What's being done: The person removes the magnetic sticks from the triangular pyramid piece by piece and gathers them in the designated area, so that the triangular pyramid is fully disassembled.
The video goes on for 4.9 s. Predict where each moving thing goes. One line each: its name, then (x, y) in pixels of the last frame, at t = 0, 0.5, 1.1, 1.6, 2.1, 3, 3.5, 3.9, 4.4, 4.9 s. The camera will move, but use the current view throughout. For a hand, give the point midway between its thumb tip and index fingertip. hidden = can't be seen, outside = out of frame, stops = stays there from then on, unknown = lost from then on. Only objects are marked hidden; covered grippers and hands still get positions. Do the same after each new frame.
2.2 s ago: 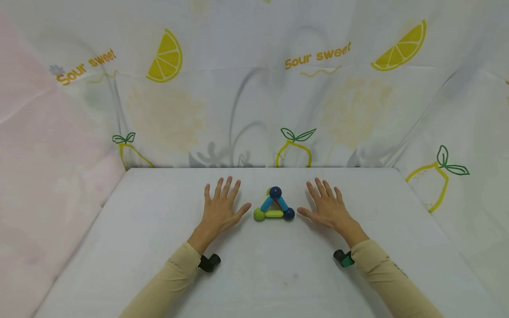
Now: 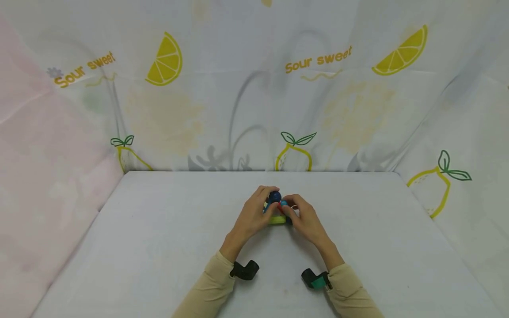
dark blue magnetic ball: (274, 197) (256, 194) (247, 200) (245, 212) (247, 211) (248, 215) (248, 214) (244, 209) (249, 190) (256, 182)
dark blue magnetic ball: (289, 220) (293, 218) (294, 217) (297, 216) hidden hidden (304, 214) stops
green magnetic ball: hidden (264, 225) (266, 225) (270, 229) (272, 229) (276, 227) stops
blue magnetic stick: (266, 208) (260, 210) (256, 212) (257, 220) (259, 220) (263, 221) (262, 219) (262, 223) stops
blue magnetic stick: (284, 204) (295, 205) (306, 210) (310, 219) (312, 218) (317, 216) stops
lime green magnetic stick: hidden (264, 197) (260, 200) (258, 207) (260, 207) (261, 203) stops
lime green magnetic stick: (277, 220) (279, 221) (280, 221) (283, 223) (285, 222) (287, 223) (292, 220) (296, 217) (291, 220) (286, 224)
left hand: (273, 197) (255, 194) (245, 200) (242, 212) (244, 212) (246, 216) (247, 216) (243, 211) (246, 190) (253, 182)
right hand: (279, 205) (291, 199) (305, 207) (310, 217) (268, 202) (254, 205) (255, 220) (257, 225) (260, 225) (269, 228)

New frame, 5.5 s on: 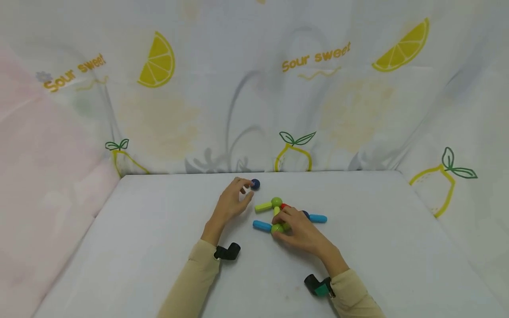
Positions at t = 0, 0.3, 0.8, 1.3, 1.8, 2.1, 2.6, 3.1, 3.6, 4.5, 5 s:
green magnetic ball: (277, 202) (277, 202) (277, 202) (277, 202) (279, 203) (278, 203) (279, 205) (279, 205) (279, 211) stops
green magnetic ball: (277, 230) (277, 230) (277, 230) (277, 230) (280, 230) (280, 230) (280, 232) (281, 234) (285, 243) stops
blue magnetic stick: (262, 226) (262, 227) (263, 228) (262, 229) (237, 209) (231, 205) stops
blue magnetic stick: (318, 218) (318, 218) (318, 218) (318, 218) (321, 219) (320, 219) (321, 221) (324, 222) stops
lime green magnetic stick: (263, 207) (263, 207) (263, 207) (263, 207) (265, 207) (265, 208) (266, 210) (267, 208) (268, 217) (246, 210) (230, 208)
lime green magnetic stick: (277, 211) (277, 211) (277, 211) (277, 211) (279, 212) (279, 214) (279, 215) (279, 219) (281, 226) stops
lime green magnetic stick: (285, 226) (286, 226) (286, 227) (286, 226) (289, 227) (289, 227) (289, 228) (291, 232) (293, 236) stops
red magnetic stick: (285, 207) (285, 207) (285, 207) (285, 207) (286, 208) (285, 209) (286, 211) (287, 212) (289, 214) (292, 218) (292, 217)
left hand: (250, 191) (263, 227) (264, 232) (263, 231) (239, 211) (232, 205) (231, 203) (264, 206) (268, 217) (247, 210) (231, 210)
right hand: (269, 232) (269, 231) (269, 231) (269, 231) (272, 231) (273, 232) (272, 233) (274, 208) (275, 211) (280, 214) (281, 217)

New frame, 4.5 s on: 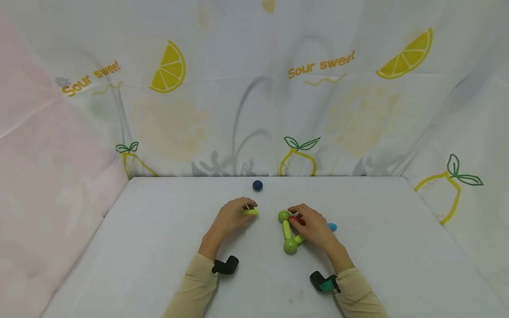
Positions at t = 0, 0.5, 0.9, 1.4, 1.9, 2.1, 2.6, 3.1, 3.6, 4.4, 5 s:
green magnetic ball: (284, 216) (283, 216) (281, 216) (281, 216) (280, 218) (278, 217) (277, 218) (277, 218) (271, 216) (268, 209) (270, 184)
lime green magnetic stick: (251, 212) (235, 210) stops
lime green magnetic stick: (287, 231) (286, 230) (285, 230) (282, 230) (281, 234) (280, 233) (280, 234) (279, 235) (275, 232) stops
left hand: (252, 213) (236, 212) (235, 213) (239, 211) (279, 217) (280, 217) (279, 218) (278, 218) (271, 216) (268, 209) (269, 185)
right hand: (284, 217) (286, 220) (284, 220) (283, 222) (281, 223) (280, 223) (280, 224) (280, 224) (281, 221) (274, 236) (271, 240)

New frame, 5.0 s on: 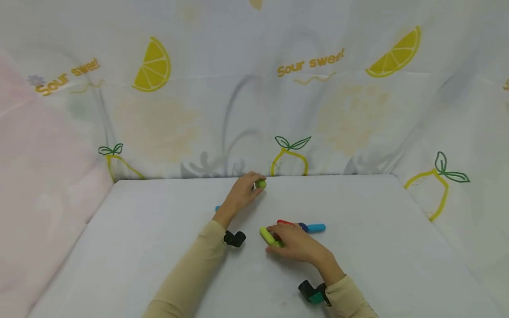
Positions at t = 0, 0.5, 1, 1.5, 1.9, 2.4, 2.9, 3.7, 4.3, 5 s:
green magnetic ball: (277, 245) (277, 247) (275, 245) (274, 236) (273, 234) (278, 232) (278, 231) (276, 234) (271, 236) (270, 239)
lime green magnetic stick: (266, 235) (267, 236) (264, 235) (260, 236) (259, 237) (234, 226) (225, 221) stops
red magnetic stick: (285, 223) (285, 223) (285, 223) (287, 216) (287, 216) (293, 214) (293, 214) (287, 214) (282, 215) (279, 217)
left hand: (260, 186) (259, 185) (263, 191) (255, 234) (254, 237) (230, 228) (220, 223) (246, 221) (272, 238) (270, 240)
right hand: (262, 242) (264, 246) (261, 244) (263, 237) (263, 237) (268, 234) (269, 232) (279, 233) (272, 234) (273, 237)

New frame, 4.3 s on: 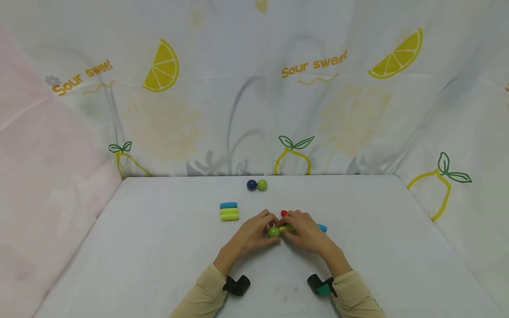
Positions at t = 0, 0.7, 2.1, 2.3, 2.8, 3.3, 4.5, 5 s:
green magnetic ball: (274, 232) (273, 235) (275, 184) stops
blue magnetic stick: (322, 228) (318, 224) (313, 226) (313, 226) (312, 224) (313, 218) (286, 211) (285, 212)
lime green magnetic stick: (286, 228) (286, 230) (280, 234) (280, 234) (282, 232) (282, 239) (292, 225) (293, 227)
red magnetic stick: (285, 213) (282, 214) (277, 218) (276, 217) (276, 218) (273, 219) (268, 227) (271, 232)
left hand: (275, 235) (273, 237) (274, 186) (272, 186) (275, 191) (276, 224) (264, 231) (267, 237)
right hand: (275, 231) (276, 233) (270, 238) (269, 239) (269, 237) (274, 226) (285, 227) (279, 227)

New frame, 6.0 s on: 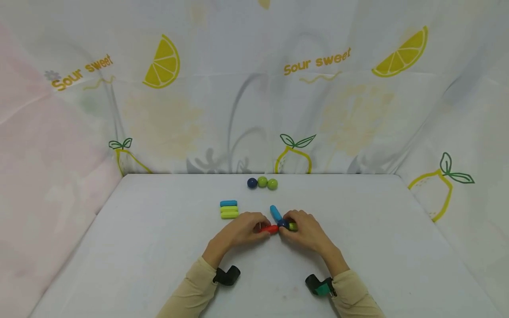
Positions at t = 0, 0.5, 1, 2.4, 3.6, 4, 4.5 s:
blue magnetic stick: (276, 213) (274, 216) (274, 216) (270, 222) (259, 229) (248, 225) (234, 224)
red magnetic stick: (270, 230) (268, 230) (243, 221) (227, 219) stops
left hand: (265, 233) (262, 233) (238, 224) (262, 223) (258, 232) (246, 228) (232, 227)

